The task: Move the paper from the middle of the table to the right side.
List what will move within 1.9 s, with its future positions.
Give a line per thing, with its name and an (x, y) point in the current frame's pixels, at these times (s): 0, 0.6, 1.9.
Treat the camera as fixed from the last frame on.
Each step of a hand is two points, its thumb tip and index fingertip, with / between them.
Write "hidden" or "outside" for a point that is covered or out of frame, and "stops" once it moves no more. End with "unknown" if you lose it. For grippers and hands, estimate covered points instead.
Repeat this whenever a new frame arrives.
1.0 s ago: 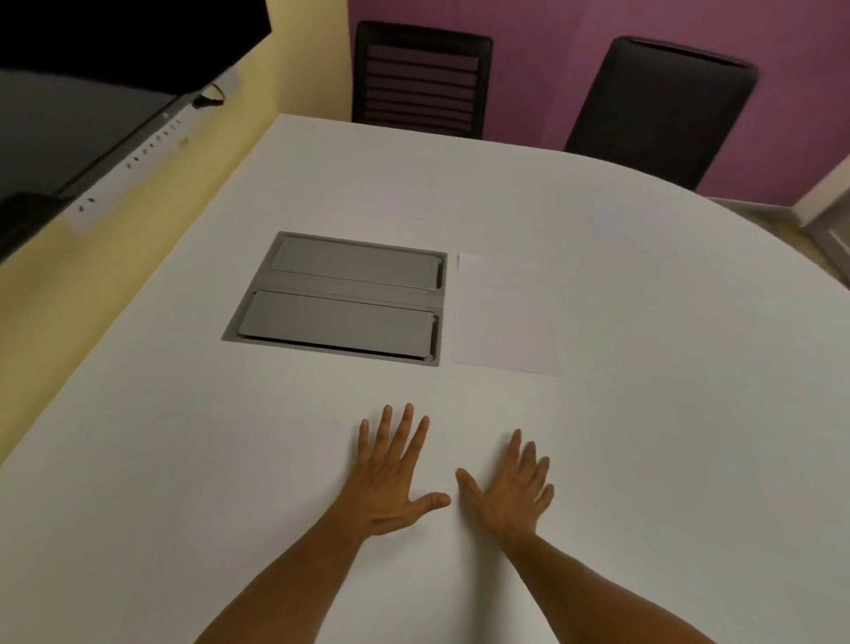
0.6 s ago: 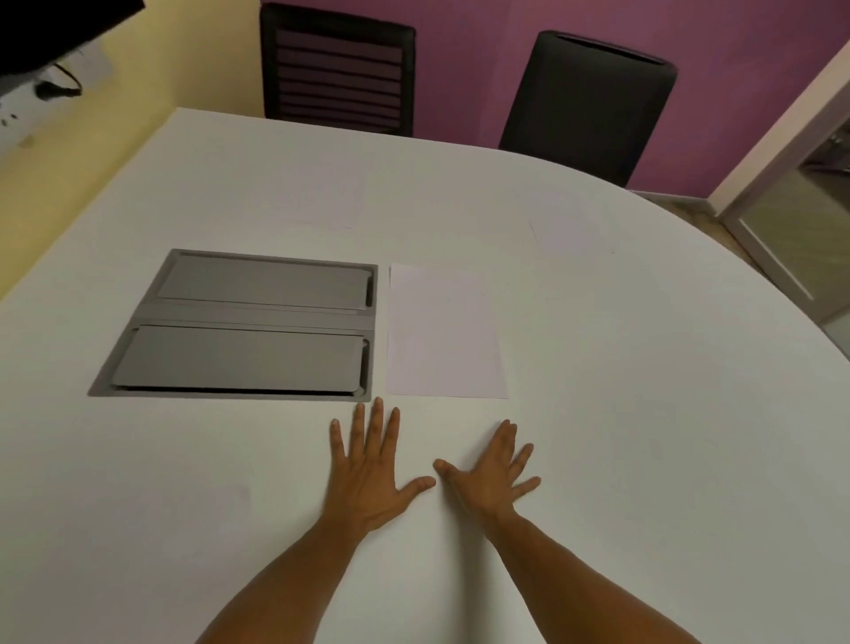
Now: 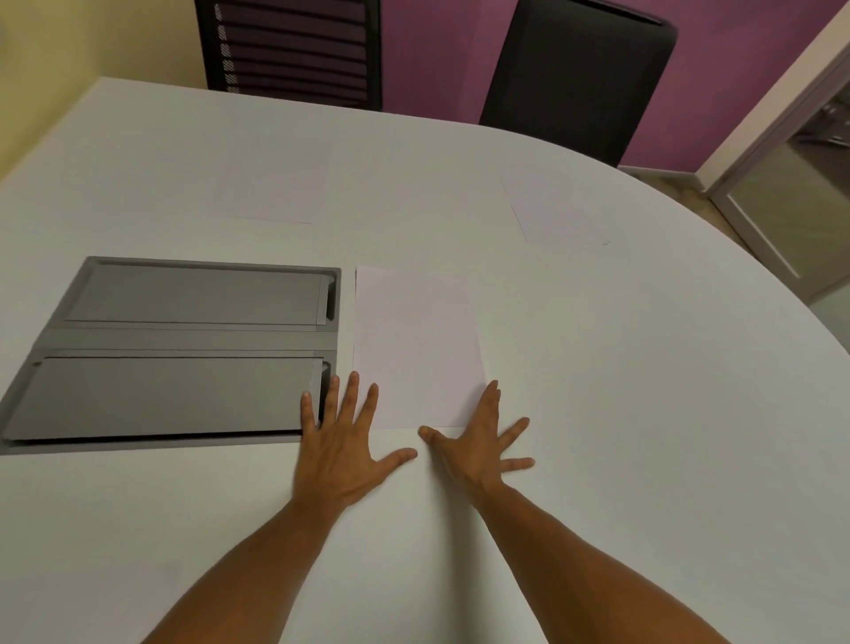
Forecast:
white sheet of paper: (418, 348) (409, 338) (659, 578)
left hand: (411, 448)/(372, 386) (411, 449)/(372, 387) (614, 551)/(611, 569)
right hand: (421, 424)/(498, 386) (417, 371)/(471, 347) (770, 629)/(773, 626)

